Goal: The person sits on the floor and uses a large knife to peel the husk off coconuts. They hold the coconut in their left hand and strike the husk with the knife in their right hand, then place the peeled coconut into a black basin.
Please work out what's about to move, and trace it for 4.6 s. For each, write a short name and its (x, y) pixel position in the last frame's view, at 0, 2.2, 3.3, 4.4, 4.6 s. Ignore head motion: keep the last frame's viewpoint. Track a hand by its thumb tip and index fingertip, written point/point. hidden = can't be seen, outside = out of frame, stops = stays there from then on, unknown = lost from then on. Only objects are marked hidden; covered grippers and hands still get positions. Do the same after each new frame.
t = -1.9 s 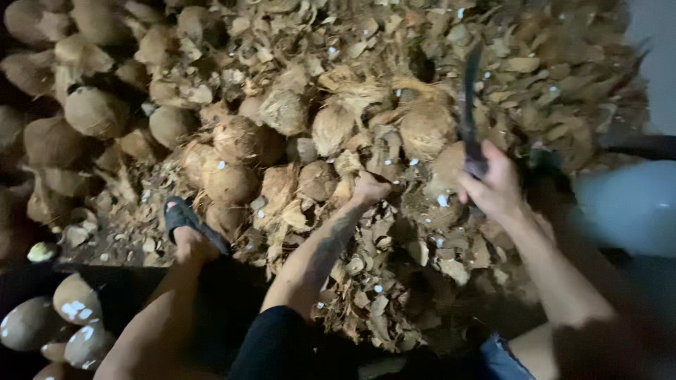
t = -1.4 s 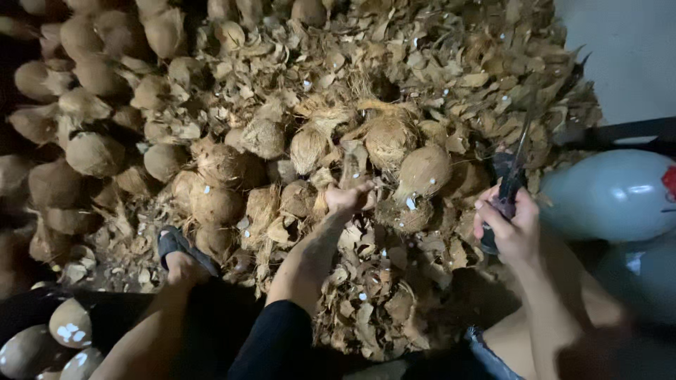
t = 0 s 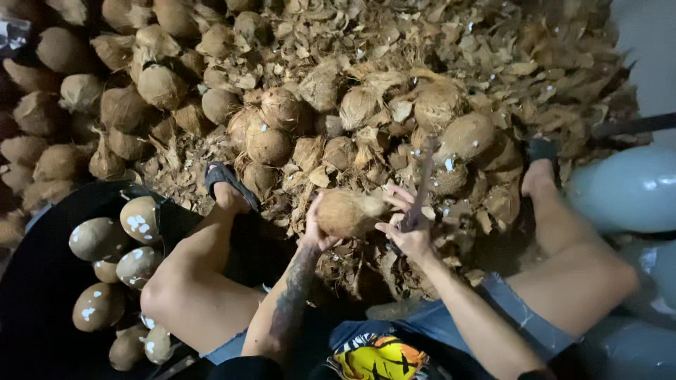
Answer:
large curved knife: (419, 192) (434, 309) (414, 327) (453, 282) (369, 253)
brown coconut: (344, 213) (329, 219) stops
left hand: (322, 191)/(343, 196) (316, 204)/(334, 207) (320, 202)/(334, 206) (308, 204)/(321, 203) (311, 200)/(324, 202)
right hand: (375, 223)/(389, 235) (379, 291)/(383, 286) (370, 287)/(386, 292) (386, 281)/(392, 285) (379, 291)/(388, 300)

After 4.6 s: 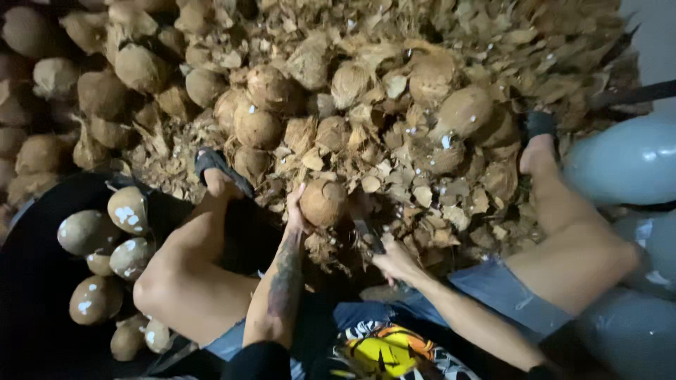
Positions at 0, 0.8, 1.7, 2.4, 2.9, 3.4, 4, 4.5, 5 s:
large curved knife: (367, 232) (380, 210) (373, 239) (369, 206) (385, 217) (391, 233) (382, 224) (394, 232) (384, 252)
left hand: (305, 181)/(320, 182) (306, 181)/(324, 183) (302, 180)/(319, 176) (309, 184)/(322, 182) (298, 181)/(318, 179) (314, 197)/(321, 184) (300, 179)/(317, 178) (306, 188)/(318, 180) (300, 183)/(314, 179)
right hand: (377, 270)/(386, 278) (381, 250)/(384, 261) (376, 268)/(380, 276) (376, 251)/(390, 274) (382, 257)/(385, 274) (384, 261)/(389, 270) (387, 263)/(393, 272) (388, 257)/(397, 270) (375, 266)/(381, 266)

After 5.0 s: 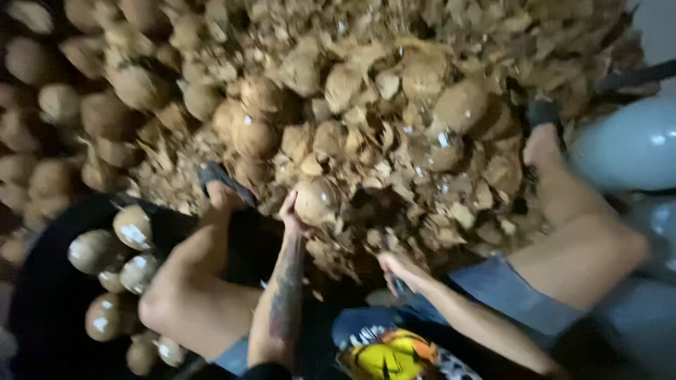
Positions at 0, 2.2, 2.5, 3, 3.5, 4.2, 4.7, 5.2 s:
large curved knife: (387, 253) (386, 243) (472, 222) (425, 231) (400, 194) (463, 257) (445, 204) (393, 180)
brown coconut: (316, 202) (316, 200) (323, 201) (329, 206) (328, 210) (320, 207) stops
left hand: (299, 189)/(313, 185) (294, 189)/(310, 183) (302, 187)/(318, 185) (311, 183)/(317, 183) (310, 191)/(326, 188) (304, 191)/(314, 192) (308, 190)/(325, 190) (300, 191)/(319, 186)
right hand: (378, 267)/(385, 267) (380, 262)/(389, 266) (389, 261)/(394, 263) (384, 250)/(392, 258) (387, 263)/(393, 273) (384, 257)/(385, 259) (391, 255)/(399, 265) (397, 249)/(402, 256)

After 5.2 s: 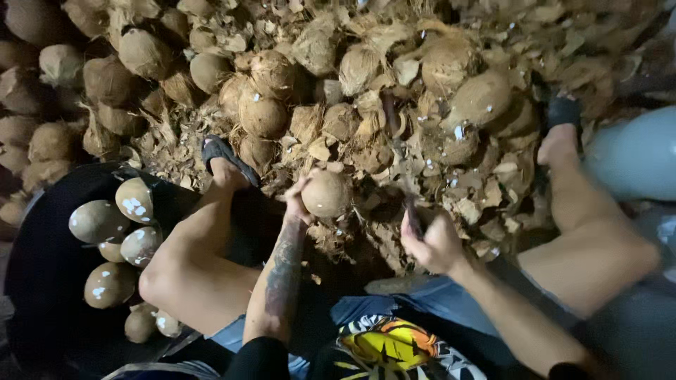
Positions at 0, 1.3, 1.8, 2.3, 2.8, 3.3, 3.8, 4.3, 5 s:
large curved knife: (402, 169) (389, 218) (408, 221) (453, 243) (379, 184) (363, 207) (381, 194) (365, 203) (366, 207)
brown coconut: (325, 194) (330, 181) (339, 187) (328, 183) (334, 185) (335, 192) (327, 178) (330, 180) (335, 181)
left hand: (304, 173)/(324, 170) (312, 165)/(329, 166) (322, 167)/(338, 169) (307, 172)/(330, 169) (307, 168)/(328, 170) (326, 174)/(338, 177) (303, 166)/(320, 164) (310, 170)/(326, 169) (319, 164)/(334, 166)
right hand: (401, 239)/(405, 247) (387, 248)/(388, 243) (396, 248)/(401, 250) (399, 272)/(412, 278) (393, 236)/(397, 234) (384, 249)/(393, 244) (394, 247)/(407, 251) (380, 251)/(395, 255) (384, 243)/(386, 233)

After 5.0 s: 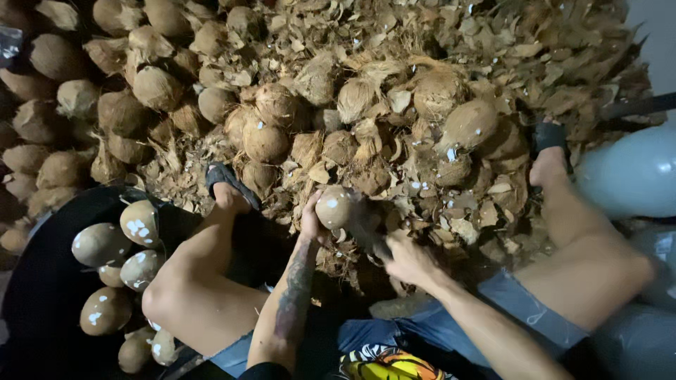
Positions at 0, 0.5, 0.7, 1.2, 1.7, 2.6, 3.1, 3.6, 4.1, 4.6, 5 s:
large curved knife: (368, 232) (366, 226) (373, 219) (398, 185) hidden hidden hidden hidden (421, 183) (409, 188) (410, 199)
brown coconut: (337, 208) (341, 206) (335, 213) (320, 207) (331, 212) (80, 264) (53, 309) (78, 278) stops
brown fibrous coconut: (278, 104) (278, 104) (278, 104) (278, 104) (278, 104) (278, 104) (278, 104) (278, 104) (278, 104) (288, 105) (299, 110)
left hand: (322, 191)/(336, 193) (326, 192)/(337, 196) (325, 195)/(338, 198) (308, 191)/(313, 197) (314, 195)/(323, 190) (88, 376)/outside (122, 368)/(72, 377) (110, 343)/(58, 358) (211, 139)/(186, 121) (280, 87)/(247, 107) (308, 101)/(293, 98)
right hand: (387, 268)/(388, 258) (380, 266)/(385, 262) (386, 256)/(395, 259) (395, 219)/(408, 207) (336, 198)/(337, 192) (101, 270)/(74, 241) (89, 309)/(40, 319) (155, 215)/(134, 206) (433, 166)/(432, 156) (404, 220)/(421, 202) (403, 227)/(411, 223)

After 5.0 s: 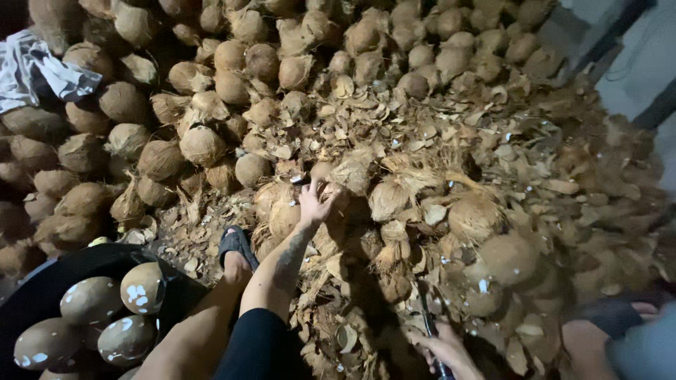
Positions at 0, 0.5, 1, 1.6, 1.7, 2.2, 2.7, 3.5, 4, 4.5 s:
large curved knife: (427, 317) (463, 324) (414, 367) (440, 309) (438, 311) (660, 323) (420, 325) (447, 342) (377, 352) (383, 360)
brown fibrous coconut: (330, 198) (343, 262) (341, 313) (377, 338) (372, 342) (365, 346) (370, 324) (345, 306) (345, 312) (350, 324)
left hand: (340, 190)/(325, 184) (314, 247)/(338, 241) (325, 297)/(346, 299) (361, 293)/(384, 307) (365, 298)/(385, 310) (349, 304)/(369, 305) (347, 298)/(365, 295) (332, 292)/(331, 265) (329, 289)/(343, 284) (332, 293)/(348, 293)
right hand: (413, 346)/(422, 342) outside outside (393, 346)/(416, 357) (394, 345)/(415, 354) (546, 311)/(550, 321) (382, 340)/(397, 344) outside outside outside

